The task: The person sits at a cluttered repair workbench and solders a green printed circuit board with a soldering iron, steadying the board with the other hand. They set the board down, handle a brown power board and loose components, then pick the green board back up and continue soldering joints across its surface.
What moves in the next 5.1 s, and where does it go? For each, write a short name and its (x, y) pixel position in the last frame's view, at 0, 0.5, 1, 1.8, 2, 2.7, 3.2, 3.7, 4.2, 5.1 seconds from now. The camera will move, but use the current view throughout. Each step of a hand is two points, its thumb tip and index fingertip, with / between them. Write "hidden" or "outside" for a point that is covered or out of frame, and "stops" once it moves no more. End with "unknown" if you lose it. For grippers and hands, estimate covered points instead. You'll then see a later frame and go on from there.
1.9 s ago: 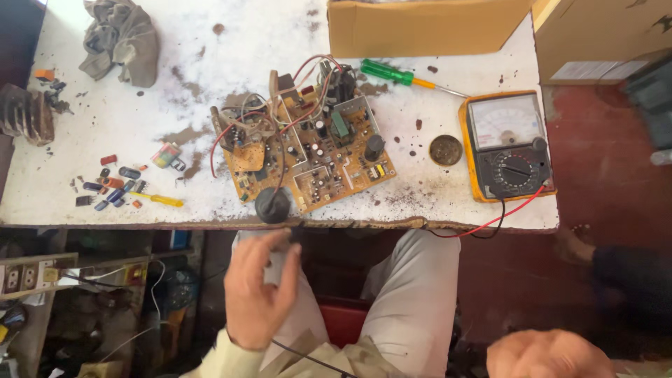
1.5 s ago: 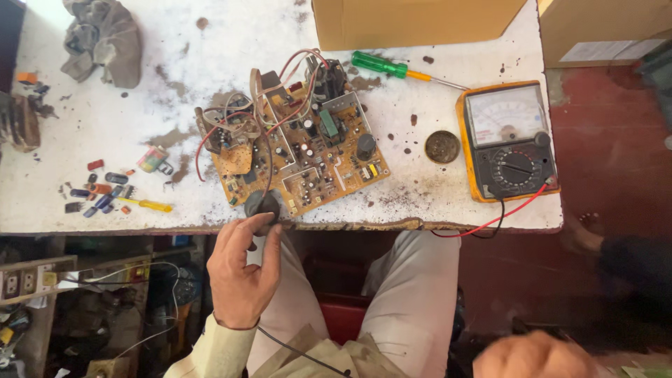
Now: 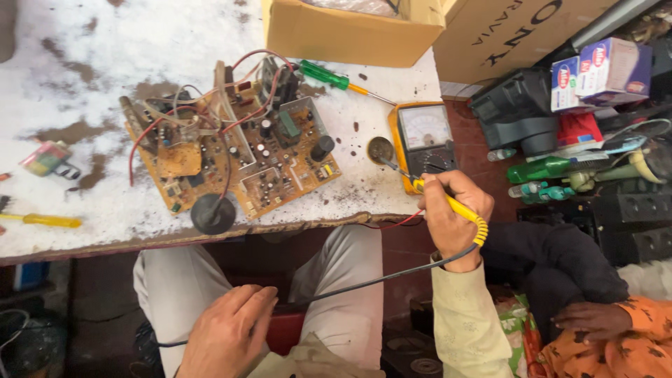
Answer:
circuit board, brown top and green underside: (233, 152) (233, 152) (233, 152) (233, 152) (227, 151) (237, 127) (201, 137) (222, 146) stops
yellow soldering iron: (439, 196) (442, 202) (430, 237) (420, 255) (430, 260) (443, 260) (429, 250) (433, 268) (431, 285) outside
left hand: (270, 309)/(271, 291) (274, 287)/(275, 267) (309, 243)/(305, 226) (338, 145)/(305, 127) (326, 140)/(300, 124) (289, 147)/(271, 116) (200, 184)/(208, 132) (213, 196)/(223, 147) (256, 233)/(270, 202) outside
right hand: (430, 175)/(426, 183) (441, 184)/(433, 186) (444, 230)/(434, 238) (434, 250)/(423, 257) (443, 256)/(431, 264) (457, 254)/(441, 260) (444, 241)/(423, 256) (448, 261)/(430, 269) (454, 303)/(436, 287) (303, 121)/(305, 108)

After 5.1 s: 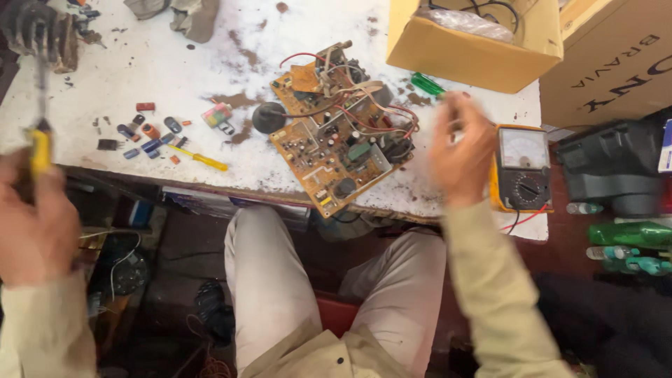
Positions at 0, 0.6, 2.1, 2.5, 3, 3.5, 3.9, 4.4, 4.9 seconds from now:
yellow soldering iron: (41, 147) (27, 105) (68, 119) stops
green-handled screwdriver: (430, 87) (437, 94) (400, 239) (399, 237) (400, 238) (393, 239) (397, 235) (403, 234) (395, 233)
left hand: (53, 172)/(34, 160) (29, 134)/(22, 113) (363, 182)/(376, 175) (362, 181)/(374, 174) (369, 175)/(378, 178) (365, 177)/(375, 182) (361, 171)/(371, 176) (364, 175)/(375, 175) (364, 174)/(367, 177)
right hand: (430, 115)/(433, 105) (429, 102)/(440, 93) (416, 249)/(421, 232) (414, 246)/(420, 229) (412, 246)/(420, 229) (420, 241)/(402, 232) (405, 242)/(408, 234) (430, 243)/(420, 233) (409, 241)/(419, 239)

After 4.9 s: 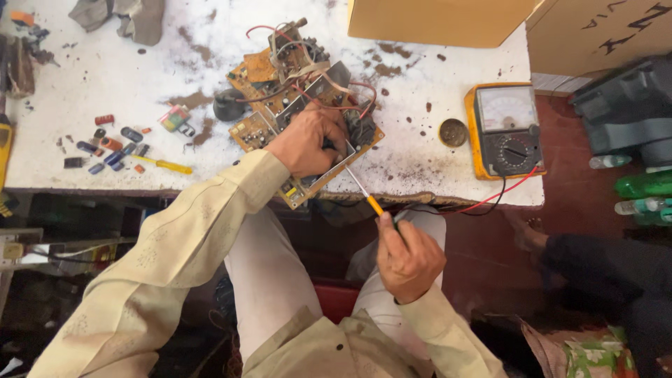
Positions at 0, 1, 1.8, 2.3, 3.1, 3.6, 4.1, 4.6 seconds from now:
green-handled screwdriver: (381, 213) (384, 220) (391, 214) (391, 215) (390, 216) (391, 214) (436, 156) (416, 80)
right hand: (384, 220)/(395, 218) (396, 221)/(382, 230) (394, 219)/(394, 215) (394, 224)/(405, 210) (399, 220)/(392, 220) (390, 221)/(397, 215) (428, 163)/(440, 153) (376, 146)/(380, 141)

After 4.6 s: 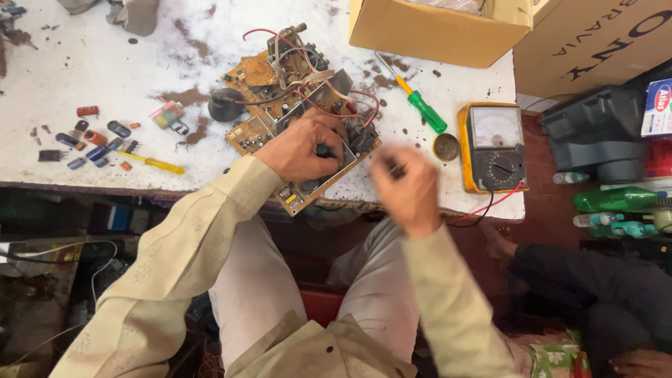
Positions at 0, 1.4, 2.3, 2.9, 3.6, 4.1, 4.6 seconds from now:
left hand: (333, 166)/(336, 164) (412, 182)/(412, 173) (138, 143)/(138, 131) (323, 179)/(329, 175) (330, 174)/(344, 169) (328, 172)/(342, 164) (332, 168)/(332, 172)
right hand: (373, 158)/(377, 153) (420, 181)/(424, 176) (175, 162)/(164, 146) (420, 198)/(421, 191) (416, 225)/(417, 217) (408, 225)/(410, 216) (357, 230)/(361, 210)

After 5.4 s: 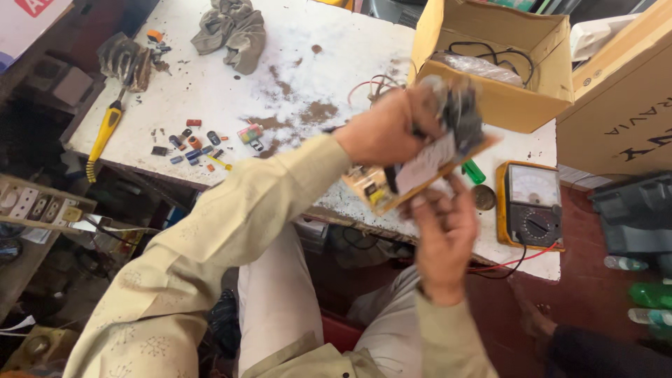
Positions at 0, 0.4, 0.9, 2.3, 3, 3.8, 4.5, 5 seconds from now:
circuit board, brown top and green underside: (418, 147) (386, 136) (368, 148) (363, 160) (330, 162) (342, 164) (366, 155) (369, 157)
yellow soldering iron: (109, 122) (109, 122) (109, 122) (188, 193) (556, 300) (534, 259) (437, 220) (393, 190)
left hand: (425, 151)/(445, 143) (355, 131)/(364, 104) (321, 150)/(324, 128) (305, 155)/(315, 141) (288, 176)/(296, 157) (290, 168)/(299, 150) (304, 153)/(311, 133) (301, 152)/(309, 136)
right hand: (418, 198)/(438, 166) (367, 161)/(376, 122) (236, 262)/(225, 249) (213, 184)/(218, 162) (561, 293)/(564, 283) (529, 240)/(525, 246) (453, 215)/(441, 206) (402, 180)/(394, 186)

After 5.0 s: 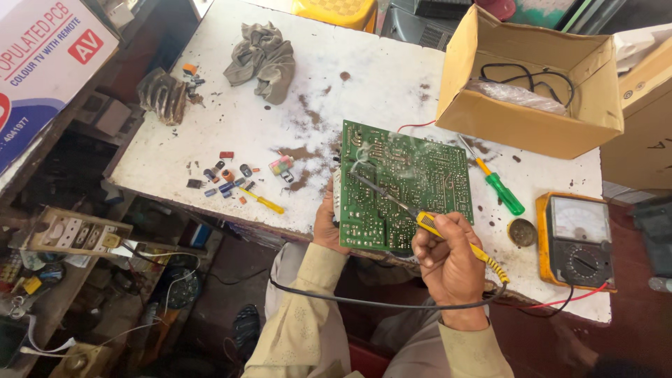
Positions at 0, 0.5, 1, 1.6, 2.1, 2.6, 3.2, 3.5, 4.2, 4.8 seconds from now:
left hand: (336, 182)/(343, 166) (344, 190)/(341, 169) (348, 192)/(342, 168) (347, 190)/(342, 169) (343, 186)/(349, 169) (339, 183)/(349, 169) (346, 188)/(345, 167) (344, 191)/(344, 167) (346, 193)/(345, 168) (341, 186)/(345, 167)

